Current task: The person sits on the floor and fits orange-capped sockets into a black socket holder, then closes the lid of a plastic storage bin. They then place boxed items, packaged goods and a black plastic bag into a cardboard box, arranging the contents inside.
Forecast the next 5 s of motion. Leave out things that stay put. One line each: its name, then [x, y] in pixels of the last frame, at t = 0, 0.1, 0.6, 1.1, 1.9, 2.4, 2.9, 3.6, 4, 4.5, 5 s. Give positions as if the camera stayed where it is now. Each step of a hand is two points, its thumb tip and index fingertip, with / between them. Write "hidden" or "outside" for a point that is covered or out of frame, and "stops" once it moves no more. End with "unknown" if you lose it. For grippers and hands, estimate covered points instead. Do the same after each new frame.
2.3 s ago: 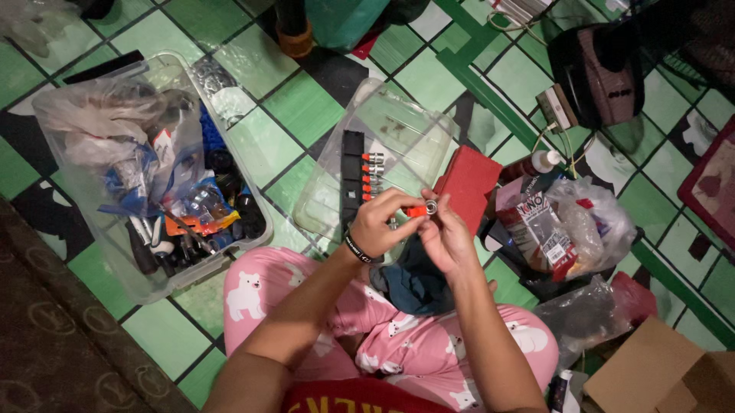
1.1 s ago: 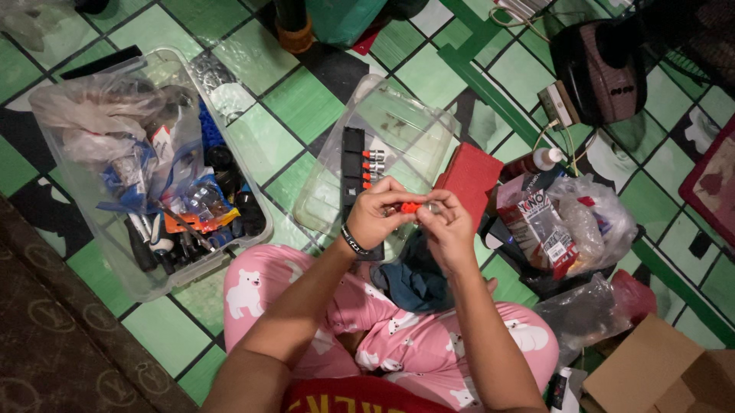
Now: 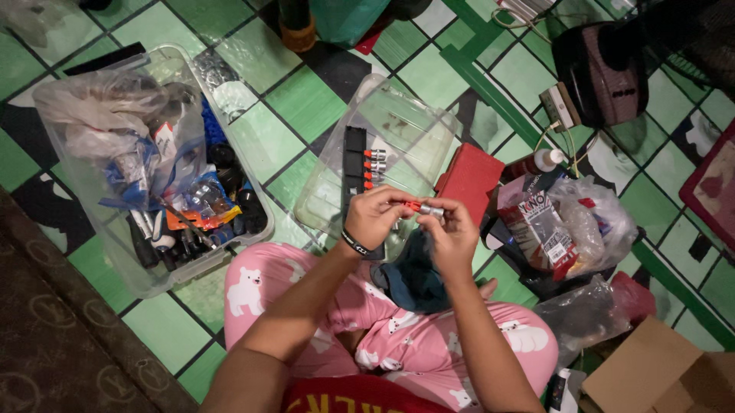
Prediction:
black socket holder rail: [354, 179] [354, 179] [354, 179] [354, 179] [354, 179] [354, 179] [354, 179] [356, 199] [361, 196] [379, 193] [407, 208]
small orange socket clip: [412, 205] [412, 205] [409, 206] [411, 206] [408, 201] [408, 205] [382, 176] [368, 178] [362, 179] [371, 174] [391, 195]
bare chrome socket: [432, 211] [430, 210] [428, 210] [430, 208] [420, 207] [421, 210] [423, 203] [410, 212] hidden hidden hidden
orange-capped chrome socket: [376, 154] [376, 154] [376, 154] [376, 154] [376, 154] [376, 154] [376, 154] [376, 154] [380, 156] [409, 150] [444, 183]
orange-capped chrome socket: [376, 165] [376, 165] [376, 165] [376, 165] [376, 165] [376, 165] [376, 165] [376, 165] [380, 167] [405, 164] [433, 197]
orange-capped chrome socket: [374, 176] [374, 176] [374, 176] [374, 176] [374, 176] [374, 176] [374, 176] [374, 176] [379, 178] [401, 176] [425, 207]
orange-capped chrome socket: [374, 188] [374, 188] [374, 188] [374, 188] [374, 188] [374, 188] [374, 188] [374, 188] [378, 186] [396, 185] [414, 214]
left hand: [408, 206]/[414, 198] [407, 205]/[412, 197] [407, 207]/[409, 200] [410, 211]/[410, 199] [404, 205]/[407, 194] [403, 209]/[407, 197] [385, 183]/[380, 171] [351, 174]/[342, 180] [368, 181]/[363, 178] [376, 176]/[374, 176] [398, 201]/[396, 201]
right hand: [422, 215]/[431, 201] [422, 215]/[429, 202] [421, 213]/[425, 203] [423, 211]/[423, 200] [425, 207]/[415, 199] [432, 210]/[417, 204] [421, 208]/[418, 196] [408, 211]/[409, 209] [397, 207]/[404, 211] [419, 191]/[423, 180] [444, 184]/[439, 181]

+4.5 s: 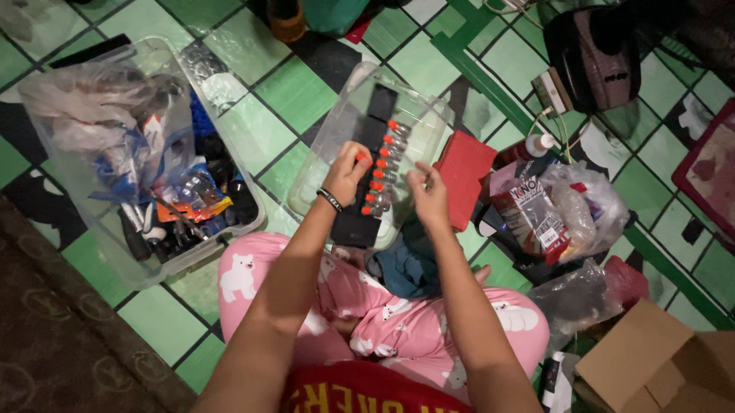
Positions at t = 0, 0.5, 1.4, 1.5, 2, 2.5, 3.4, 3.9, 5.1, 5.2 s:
black socket holder rail: [366, 166] [392, 179] [365, 167] [366, 169] [380, 177] [361, 163] [385, 182] [341, 169] [325, 167] [325, 167]
small orange socket clip: [363, 156] [383, 176] [359, 159] [359, 161] [373, 174] [353, 155] [378, 180] [342, 154] [353, 148] [363, 149]
orange-capped chrome socket: [399, 128] [435, 163] [391, 196] hidden hidden hidden hidden [368, 188] stops
orange-capped chrome socket: [395, 142] [423, 173] [396, 154] [399, 158] [436, 155] [396, 172] stops
orange-capped chrome socket: [390, 154] [414, 183] [389, 164] [390, 168] [401, 185] [384, 161] [462, 155] [450, 146] [416, 164] [416, 163]
orange-capped chrome socket: [387, 165] [404, 194] [381, 175] [383, 178] [391, 195] [377, 171] [397, 200] [352, 170] hidden hidden
left hand: [368, 158]/[366, 158] [390, 182]/[388, 182] [365, 164]/[361, 164] [368, 167]/[364, 168] [379, 185]/[376, 181] [361, 161]/[358, 162] [386, 188]/[382, 187] [350, 156]/[345, 155] [362, 154]/[356, 146] [369, 155]/[366, 147]
right hand: [412, 173]/[416, 163] [436, 166]/[432, 164] [392, 205]/[400, 189] [398, 192]/[409, 176] [440, 156]/[433, 155] [390, 198]/[391, 196] [470, 153]/[460, 156] [450, 152]/[452, 142] [414, 172]/[417, 157] [419, 172]/[415, 162]

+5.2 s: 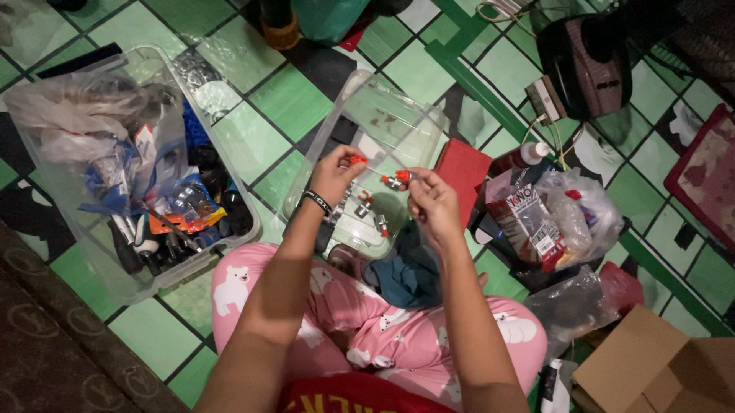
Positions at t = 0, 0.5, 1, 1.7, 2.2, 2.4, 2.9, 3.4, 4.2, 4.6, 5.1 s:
small orange socket clip: [357, 159] [386, 175] [388, 183] [394, 192] [392, 194] [392, 194] [389, 191] [388, 187] [367, 162] [368, 164] [374, 172]
small chrome socket: hidden hidden hidden hidden hidden hidden hidden hidden hidden [392, 205] [390, 179]
orange-capped chrome socket: [409, 176] [405, 177] [402, 184] [410, 200] [407, 201] [406, 201] [404, 199] [404, 199] [390, 184] hidden hidden
left hand: [364, 165]/[360, 157] [385, 183]/[389, 169] [387, 190]/[389, 175] [387, 195]/[396, 180] [383, 195]/[393, 183] [383, 196]/[391, 183] [384, 194]/[391, 182] [391, 197]/[390, 179] [370, 171]/[368, 155] [373, 175]/[369, 159] [380, 179]/[378, 166]
right hand: [413, 183]/[409, 172] [421, 176]/[405, 185] [410, 183]/[396, 183] [410, 189]/[398, 181] [409, 189]/[396, 182] [408, 189]/[393, 182] [406, 185]/[391, 183] [405, 188]/[391, 182] [401, 188]/[398, 189] [392, 205]/[398, 201] [405, 187]/[400, 175]

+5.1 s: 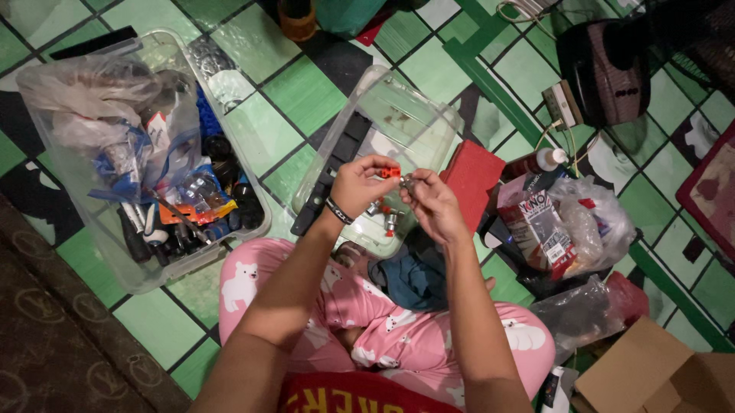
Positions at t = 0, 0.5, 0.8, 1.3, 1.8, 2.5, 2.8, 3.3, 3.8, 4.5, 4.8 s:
small orange socket clip: [390, 172] [394, 183] [398, 186] [403, 186] [402, 186] [402, 187] [397, 186] [394, 186] [394, 184] stops
small chrome socket: [405, 180] [412, 188] [417, 189] [424, 187] [414, 189] [419, 188] [416, 188] [412, 189] [412, 188] [415, 191] [419, 184]
left hand: [396, 181]/[395, 166] [406, 190]/[401, 176] [406, 192]/[405, 178] [406, 194]/[408, 177] [400, 190]/[403, 178] [402, 192]/[405, 180] [401, 193]/[402, 182] [395, 190]/[399, 183] [398, 191]/[399, 182] [401, 191]/[401, 179] [403, 191]/[405, 177]
right hand: [420, 190]/[416, 177] [422, 192]/[418, 179] [425, 193]/[422, 180] [414, 196]/[421, 180] [411, 193]/[415, 182] [412, 194]/[423, 179] [410, 195]/[418, 182] [406, 196]/[414, 184] [406, 197]/[415, 184] [404, 199]/[412, 184] [413, 191]/[416, 179]

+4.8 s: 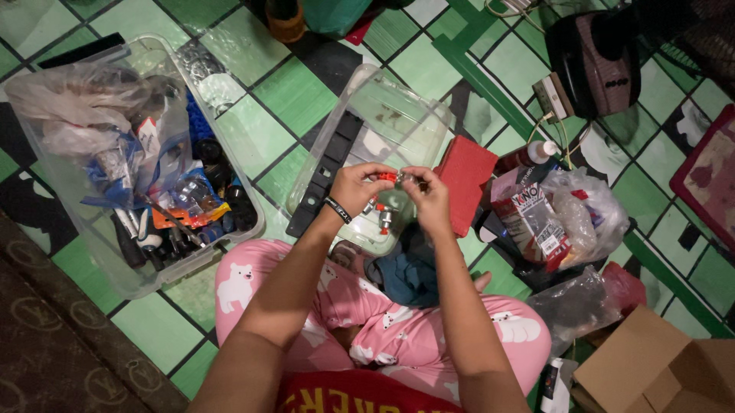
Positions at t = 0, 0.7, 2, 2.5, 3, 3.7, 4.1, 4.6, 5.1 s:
small orange socket clip: [387, 177] [365, 168] [390, 168] [387, 169] [387, 172] [389, 174] hidden hidden hidden
small chrome socket: [408, 178] [404, 180] [406, 172] [404, 172] [401, 175] [395, 185] [397, 190] [396, 202] hidden
left hand: [392, 185]/[393, 172] [370, 174]/[370, 167] [389, 172]/[390, 160] [390, 173]/[391, 161] [389, 178]/[390, 164] [387, 175]/[387, 167] [312, 152]/[298, 134] [313, 176]/[304, 177] [319, 179]/[314, 172]
right hand: [402, 185]/[405, 173] [404, 177]/[401, 174] [414, 171]/[409, 161] [406, 175]/[407, 166] [401, 179]/[404, 169] [387, 187]/[392, 175] [391, 196]/[395, 184] [394, 204]/[401, 192] [391, 224]/[395, 216]

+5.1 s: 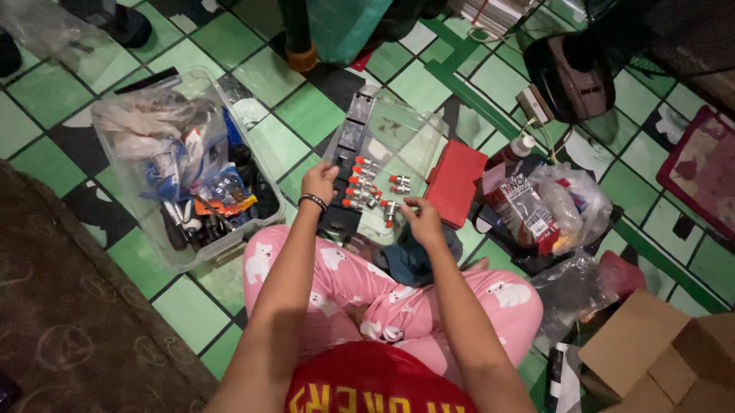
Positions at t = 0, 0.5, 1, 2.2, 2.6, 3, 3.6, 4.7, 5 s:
black socket holder rail: [347, 169] [342, 169] [338, 183] [350, 228] [349, 230] [349, 233] [352, 236] [340, 202] [339, 200]
orange-capped chrome socket: [366, 163] [361, 169] [361, 173] [383, 202] [382, 208] [382, 206] [383, 214] [390, 206] [389, 205]
left hand: [336, 169]/[332, 164] [330, 181]/[326, 173] [330, 183]/[327, 176] [342, 218]/[341, 219] [342, 217]/[342, 221] [343, 221]/[342, 224] [343, 225]/[340, 226] [328, 205]/[328, 203] [328, 204]/[330, 202]
right hand: [403, 207]/[406, 200] [399, 248]/[410, 237] [406, 244]/[413, 237] [379, 217]/[377, 208] [372, 222]/[374, 208] [381, 209]/[381, 197] [383, 214]/[380, 207] [390, 219]/[394, 208] [393, 218]/[385, 209]

